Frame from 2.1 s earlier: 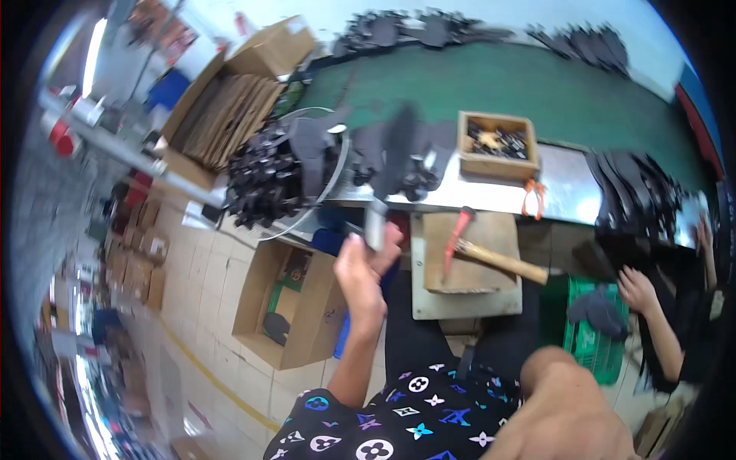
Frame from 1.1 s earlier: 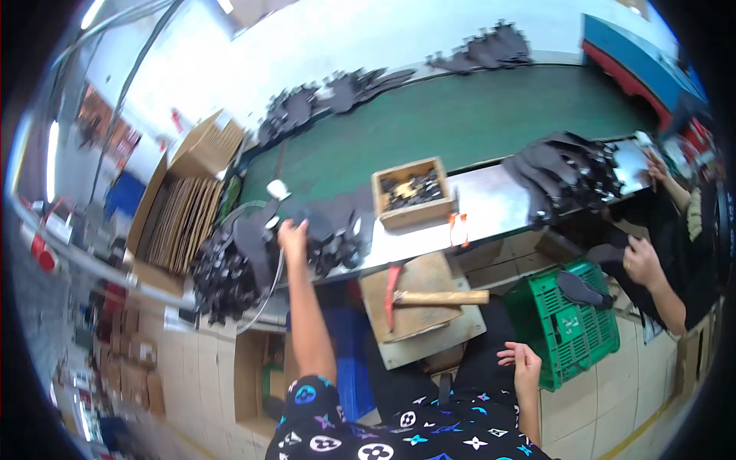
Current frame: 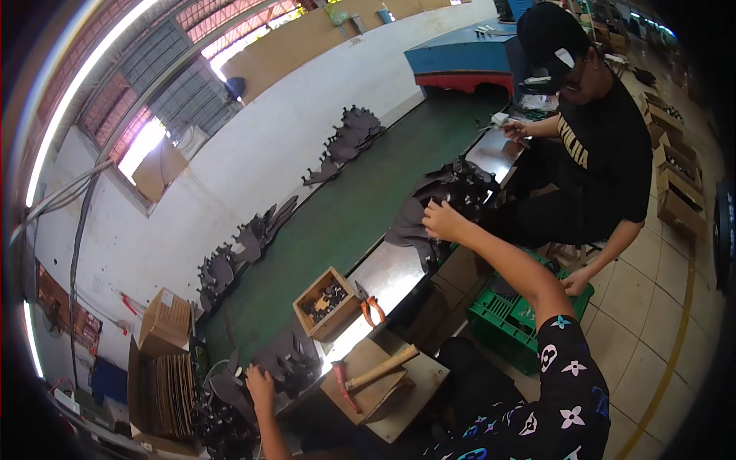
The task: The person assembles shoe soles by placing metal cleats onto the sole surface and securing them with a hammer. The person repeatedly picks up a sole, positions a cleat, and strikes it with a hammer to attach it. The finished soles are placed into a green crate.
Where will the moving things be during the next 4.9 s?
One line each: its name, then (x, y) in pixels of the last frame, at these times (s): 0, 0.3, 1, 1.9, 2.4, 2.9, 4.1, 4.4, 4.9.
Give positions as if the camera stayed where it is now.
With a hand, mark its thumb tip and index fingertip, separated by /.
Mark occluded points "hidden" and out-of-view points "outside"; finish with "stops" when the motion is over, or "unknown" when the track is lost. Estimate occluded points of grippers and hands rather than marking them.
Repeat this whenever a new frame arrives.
black heeled shoe sole: (421, 215) (399, 220) (283, 338) (289, 339) (289, 339) (289, 339) hidden hidden hidden
left hand: (267, 372)/(257, 366) (268, 382)/(255, 371) outside outside outside outside outside/(407, 459) outside outside/(402, 451)
right hand: (428, 231)/(429, 222) (404, 208)/(410, 208) (281, 349)/(286, 338) (453, 390)/(473, 355) (447, 377)/(469, 348) (441, 373)/(462, 346) (439, 350)/(445, 341) (456, 296)/(466, 300) (459, 155)/(469, 141)

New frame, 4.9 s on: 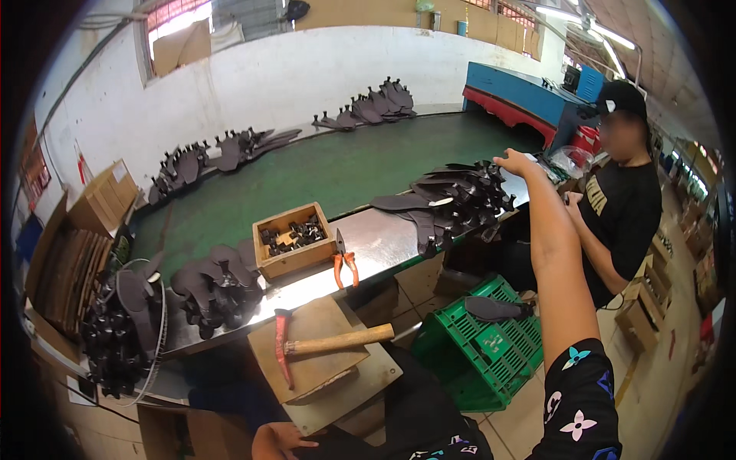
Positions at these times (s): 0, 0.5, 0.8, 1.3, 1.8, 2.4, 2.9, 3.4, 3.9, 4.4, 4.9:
black heeled shoe sole: (474, 169) (465, 162) (458, 121) (240, 154) (188, 285) hidden hidden hidden hidden hidden hidden
black heeled shoe sole: hidden hidden hidden hidden hidden hidden (442, 186) (442, 186) (426, 182) (405, 188) (301, 161)
left hand: outside/(311, 450) (288, 451)/(309, 435) (293, 455)/(312, 438) (295, 459)/(314, 433) (293, 435)/(310, 411) (197, 369)/(222, 360) (56, 209)/(56, 159) unknown
right hand: (489, 161)/(500, 156) (483, 139)/(490, 149) (475, 86)/(481, 98) (245, 113)/(259, 118) (178, 280)/(186, 271) (263, 174)/(227, 136) (503, 4)/outside (546, 16)/(546, 29) (442, 203)/(436, 194) (429, 187)/(425, 185) (320, 170)/(313, 173)

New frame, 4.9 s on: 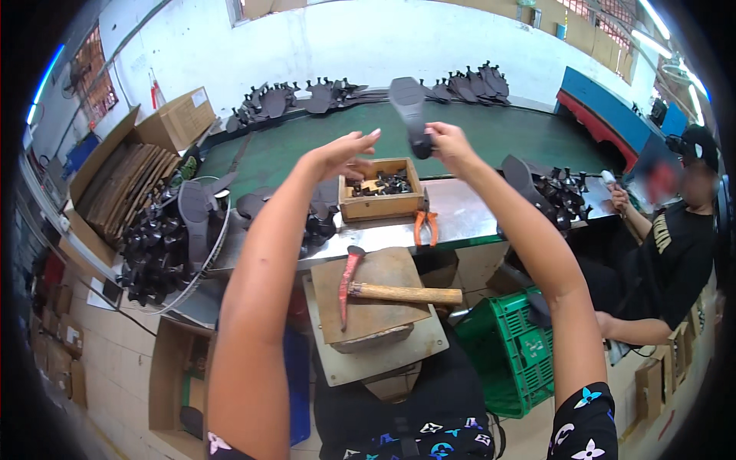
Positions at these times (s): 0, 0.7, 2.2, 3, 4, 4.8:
red-headed hammer with wooden handle: (389, 292) (389, 292) (389, 292) (389, 292) (389, 296) (530, 376)
black heeled shoe sole: (412, 113) (311, 195) hidden hidden hidden hidden
black heeled shoe sole: (508, 210) (508, 210) (508, 210) (511, 182) (328, 384) (355, 341)
left hand: (377, 135)/(364, 144) (290, 195)/(294, 181) unknown
right hand: (423, 129)/(415, 130) (320, 192)/(323, 193) (502, 250)/(505, 241) (514, 203)/(510, 201) (405, 307)/(429, 301) (502, 376)/(496, 384)

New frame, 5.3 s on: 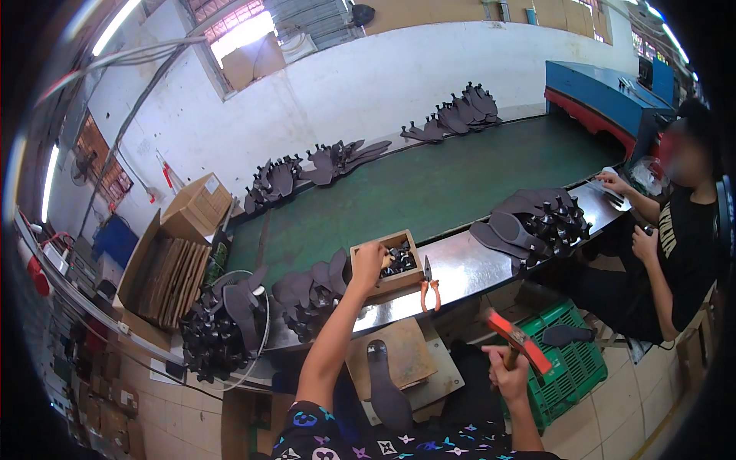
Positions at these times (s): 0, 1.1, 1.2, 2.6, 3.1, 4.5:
red-headed hammer with wooden handle: (514, 351) (410, 315) (410, 315) (424, 321) (452, 357) (403, 372)
black heeled shoe sole: (386, 388) (397, 388) (397, 387) (417, 381) (416, 379) (425, 455)
small black heel cleat: hidden (388, 333) (388, 333) (395, 341) (393, 343) (424, 417)
left hand: (391, 251)/(388, 249) (392, 350)/(389, 337) (392, 350)/(389, 338) (397, 350)/(394, 338) (398, 356)/(375, 327) (415, 431)/(431, 442)
right hand: (494, 353)/(487, 351) (395, 340)/(394, 331) (394, 340)/(394, 332) (416, 347)/(414, 333) (427, 376)/(425, 364) (426, 424)/(416, 413)

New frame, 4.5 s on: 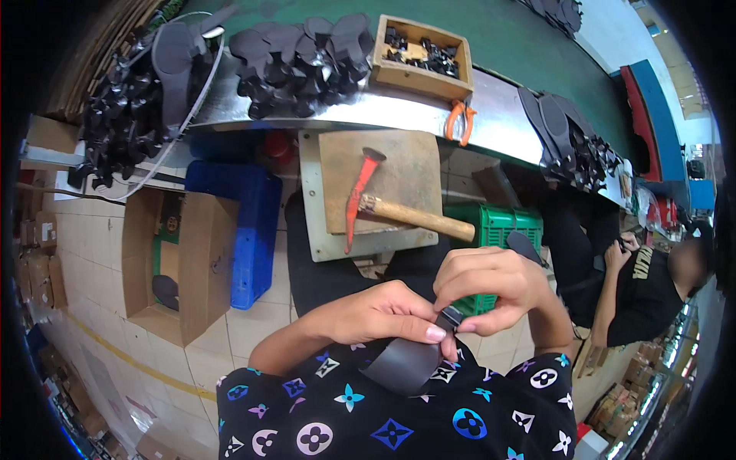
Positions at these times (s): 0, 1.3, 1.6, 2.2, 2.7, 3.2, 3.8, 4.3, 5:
orange-handled pliers: (461, 114) (469, 111) (526, 169) (484, 272) (487, 280) (487, 292) (519, 251) (503, 117) (521, 118)
black heeled shoe sole: (412, 356) (391, 311) (400, 325) (416, 337) (416, 336) (408, 341) (392, 339) (319, 271) (237, 62)
small black heel cleat: (451, 315) (393, 238) (409, 258) (430, 279) (424, 274) (423, 275) (407, 274) (263, 196) hidden
left hand: (438, 337)/(446, 352) (395, 260)/(399, 278) (410, 277)/(416, 293) (432, 297)/(429, 310) (428, 289)/(427, 300) (420, 291)/(413, 303) (409, 293)/(411, 308) (266, 218)/(272, 213) (232, 74)/(210, 79)
right hand: (457, 331)/(441, 305) (463, 125)/(471, 115) (547, 185)/(521, 172) (507, 316)/(492, 310) (514, 320)/(500, 302) (505, 333)/(501, 309) (528, 270)/(510, 270) (509, 127)/(510, 120) (514, 259)/(516, 252)

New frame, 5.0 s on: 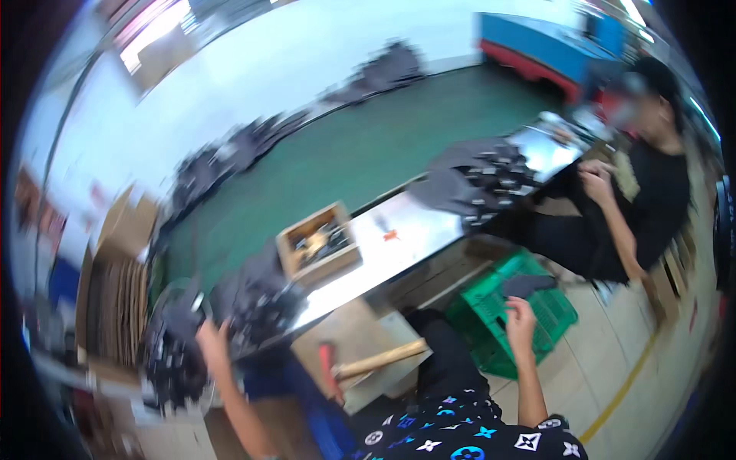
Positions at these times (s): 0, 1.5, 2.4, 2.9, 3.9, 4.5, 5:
red-headed hammer with wooden handle: (363, 365) (363, 365) (359, 361) (489, 348) (417, 268) (344, 283) (323, 329)
black heeled shoe sole: (225, 313) (207, 254) hidden hidden hidden hidden hidden
black heeled shoe sole: hidden (438, 202) (314, 394) (358, 382) (358, 382) (352, 373) (365, 377)
small black heel cleat: hidden hidden hidden hidden (357, 301) (331, 319) hidden
left hand: (227, 322)/(216, 330) (216, 278)/(227, 262) (305, 361)/(267, 334) (327, 302)/(303, 284) (345, 306)/(339, 310) (331, 332)/(315, 321) (335, 336)/(326, 329)
right hand: (512, 309)/(509, 303) (467, 211)/(471, 201) (383, 373)/(378, 329) (481, 352)/(497, 357) (394, 313)/(386, 300) (341, 326)/(339, 319) (338, 332)/(328, 324)

